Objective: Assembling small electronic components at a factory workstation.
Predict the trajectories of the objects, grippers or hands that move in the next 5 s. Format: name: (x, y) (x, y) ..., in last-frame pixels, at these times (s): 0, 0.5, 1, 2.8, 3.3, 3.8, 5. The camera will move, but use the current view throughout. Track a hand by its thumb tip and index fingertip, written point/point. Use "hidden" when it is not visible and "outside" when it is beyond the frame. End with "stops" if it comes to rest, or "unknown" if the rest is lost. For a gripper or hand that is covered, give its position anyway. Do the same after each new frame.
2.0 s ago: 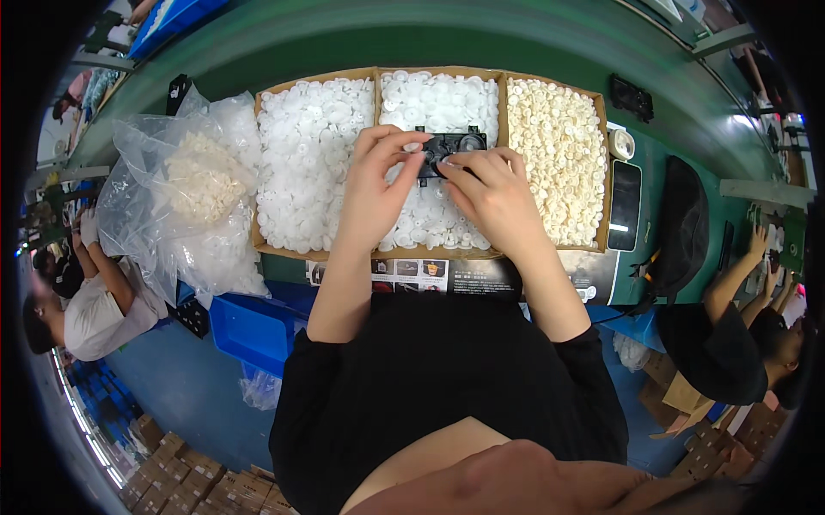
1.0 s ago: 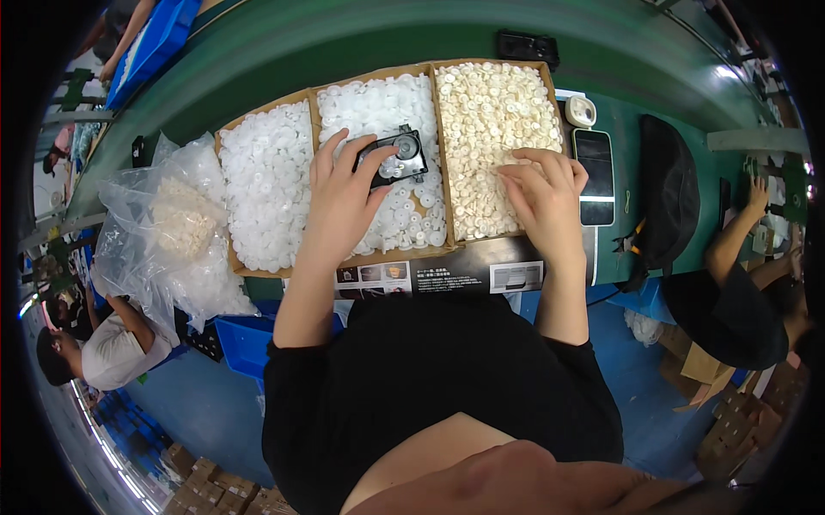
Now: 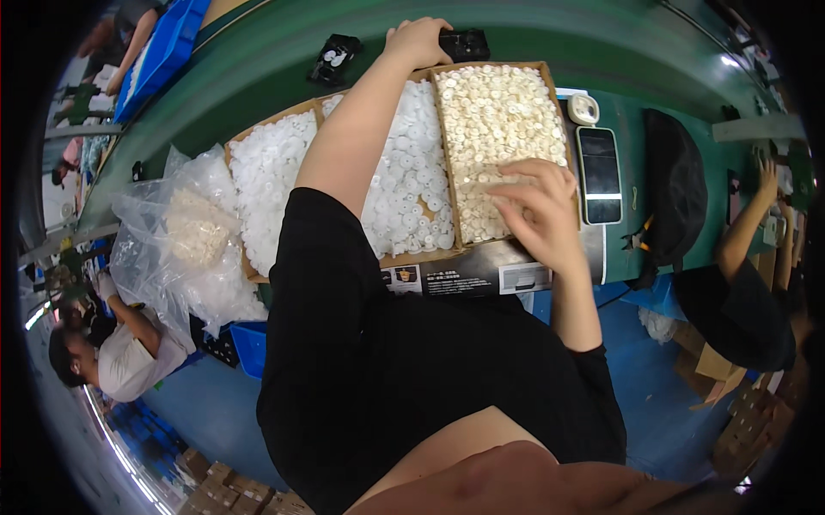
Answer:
black plastic gearbox housing: (462, 46) (398, 108) (378, 181) (401, 179) stops
left hand: (448, 62)/(447, 25) (395, 144)/(391, 85) (390, 212)/(375, 167) (403, 295)/(405, 243) (493, 402)/(477, 380) (390, 260)/(385, 257) (335, 224)/(336, 207)
right hand: (508, 212)/(504, 207) (626, 387)/(622, 405) (506, 190)/(505, 180) (423, 196)/(418, 184) (422, 198)/(419, 185) (423, 202)/(420, 188) (424, 213)/(426, 210)

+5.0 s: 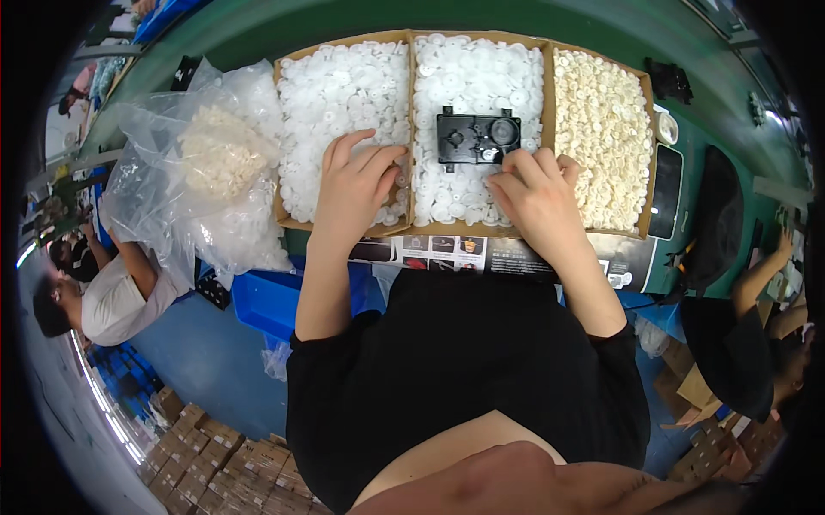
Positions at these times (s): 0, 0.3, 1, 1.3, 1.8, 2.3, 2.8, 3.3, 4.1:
black plastic gearbox housing: (478, 139) (478, 139) (478, 139) (478, 139) (478, 139) (478, 139) (478, 139) (492, 160) (492, 163)
white plastic gear: hidden hidden (388, 150) (398, 155) (420, 148) (485, 139) hidden hidden hidden
left hand: (395, 173)/(402, 155) (401, 172)/(408, 153) (389, 162)/(393, 143) (397, 166)/(402, 148) (418, 158)/(426, 145) (481, 148)/(493, 132) (484, 150)/(497, 135) (487, 179)/(498, 143) (487, 188)/(497, 142)
right hand: (501, 184)/(504, 181) (519, 177)/(520, 172) (511, 156)/(510, 155) (507, 152)/(507, 153) (503, 150)/(507, 151) (561, 164)/(567, 153) (593, 172)/(599, 161) (580, 175)/(584, 164) (511, 174)/(511, 163)

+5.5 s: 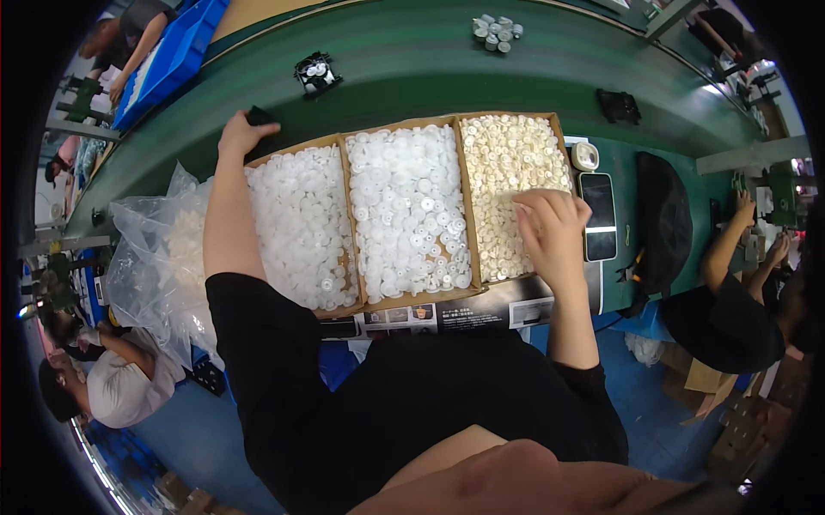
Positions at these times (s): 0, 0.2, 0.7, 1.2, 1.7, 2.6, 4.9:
black plastic gearbox housing: (260, 120) (287, 87) (418, 219) (419, 215) (415, 217) (246, 128) (246, 128)
black plastic gearbox housing: (619, 106) (619, 106) (619, 106) (619, 106) (619, 106) (619, 106) (322, 107)
small cream gear: hidden hidden (452, 213) (432, 224) hidden hidden hidden
left hand: (276, 129)/(252, 114) (317, 104)/(280, 76) (420, 236)/(416, 191) (424, 236)/(420, 192) (420, 231)/(411, 186) (343, 250)/(342, 238) (319, 122)/(305, 95)
right hand: (525, 214)/(522, 200) (506, 195)/(506, 187) (462, 220)/(462, 213) (440, 235)/(435, 223) (456, 250)/(463, 244) (450, 225)/(452, 221) (507, 208)/(510, 201)

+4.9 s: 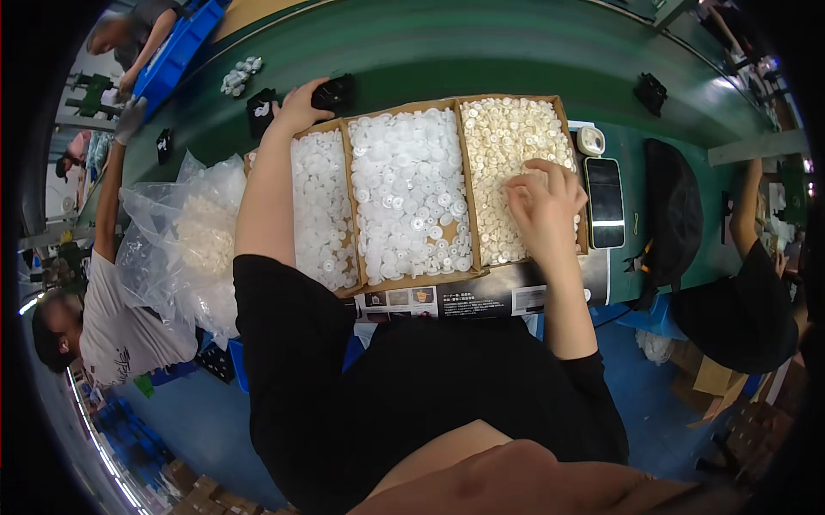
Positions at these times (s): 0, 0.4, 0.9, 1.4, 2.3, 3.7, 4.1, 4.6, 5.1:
black plastic gearbox housing: (333, 94) (383, 100) (423, 184) (422, 185) (423, 184) (423, 192) stops
white plastic gear: hidden hidden hidden hidden hidden (444, 204) (423, 203) hidden hidden
white plastic gear: hidden hidden hidden hidden hidden hidden (351, 202) (422, 192) hidden
left hand: (331, 109)/(317, 83) (396, 126)/(378, 86) (427, 208)/(418, 163) (429, 207)/(419, 164) (430, 206)/(422, 163) (334, 211)/(335, 199) (351, 211)/(352, 195) (421, 200)/(428, 181) (424, 208)/(431, 185)
right hand: (512, 192)/(515, 186) (495, 182)/(496, 178) (450, 207)/(448, 192) (436, 206)/(433, 198) (436, 206)/(434, 196) (454, 207)/(454, 199) (433, 203)/(432, 194) (476, 207)/(475, 197) (492, 202)/(492, 194)

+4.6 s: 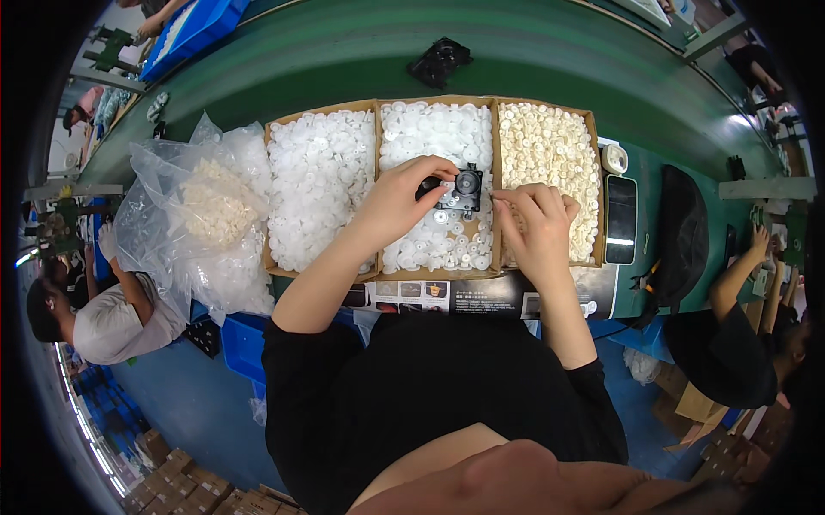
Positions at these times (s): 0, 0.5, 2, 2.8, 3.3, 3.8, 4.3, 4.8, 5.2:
black plastic gearbox housing: (450, 188) (452, 190) (169, 146) stops
black plastic gearbox housing: (440, 62) (440, 62) (442, 173) (427, 182) stops
white plastic gear: hidden hidden hidden hidden hidden (458, 179) (451, 181) (447, 195) (453, 198)
white plastic gear: hidden hidden hidden hidden hidden hidden (359, 180) (388, 176) (434, 192)
left hand: (444, 193)/(454, 174) (446, 201)/(457, 178) (437, 198)/(439, 146) (407, 163)/(398, 125) (366, 202)/(365, 190) unknown
right hand: (499, 206)/(500, 196) (516, 203)/(517, 195) (472, 196)/(472, 177) (481, 210)/(482, 201) (483, 211)/(486, 206) (471, 186)/(472, 181) (460, 186)/(458, 178) (459, 198)/(459, 190) (464, 210)/(463, 203)

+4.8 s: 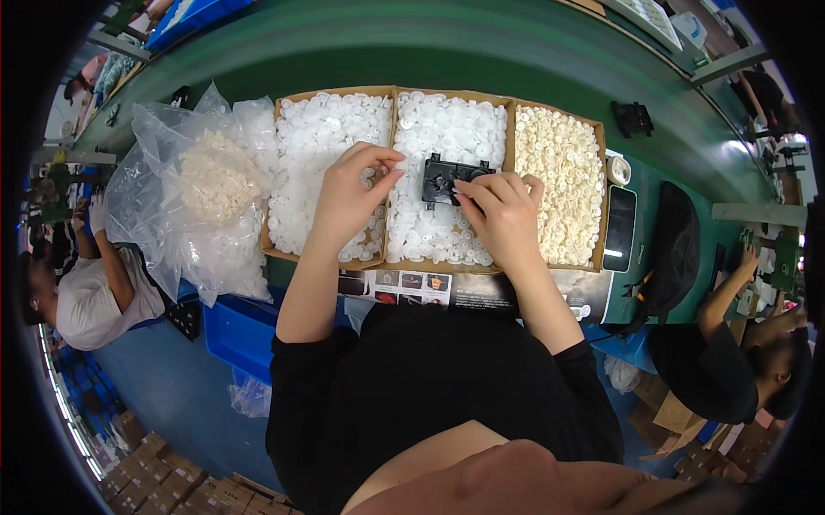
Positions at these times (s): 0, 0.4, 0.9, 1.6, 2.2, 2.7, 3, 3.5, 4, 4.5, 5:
black plastic gearbox housing: (458, 183) (458, 183) (458, 183) (458, 183) (488, 186) (452, 38) (301, 55) stops
black plastic gearbox housing: (632, 120) (632, 120) (632, 120) (632, 120) (632, 120) (632, 120) (499, 60) (502, 130) (458, 171) stops
white plastic gear: (400, 165) (444, 185) (363, 170) (460, 181) hidden hidden hidden hidden hidden hidden hidden
left hand: (399, 175)/(399, 162) (433, 200)/(437, 189) (366, 183)/(366, 168) (458, 187)/(463, 179) (462, 205)/(470, 174) (447, 62)/(422, 30) (465, 77)/(458, 37) (470, 165)/(481, 111) (446, 199)/(453, 154) (448, 198)/(454, 154) unknown
right hand: (468, 194)/(468, 186) (471, 206)/(472, 199) (465, 207)/(467, 204) (508, 215)/(509, 206) (539, 218)/(542, 210) (526, 212)/(532, 207) (526, 206)/(533, 200) (535, 209)/(539, 205) (535, 214)/(540, 204) (525, 220)/(529, 216) (523, 225)/(525, 218)

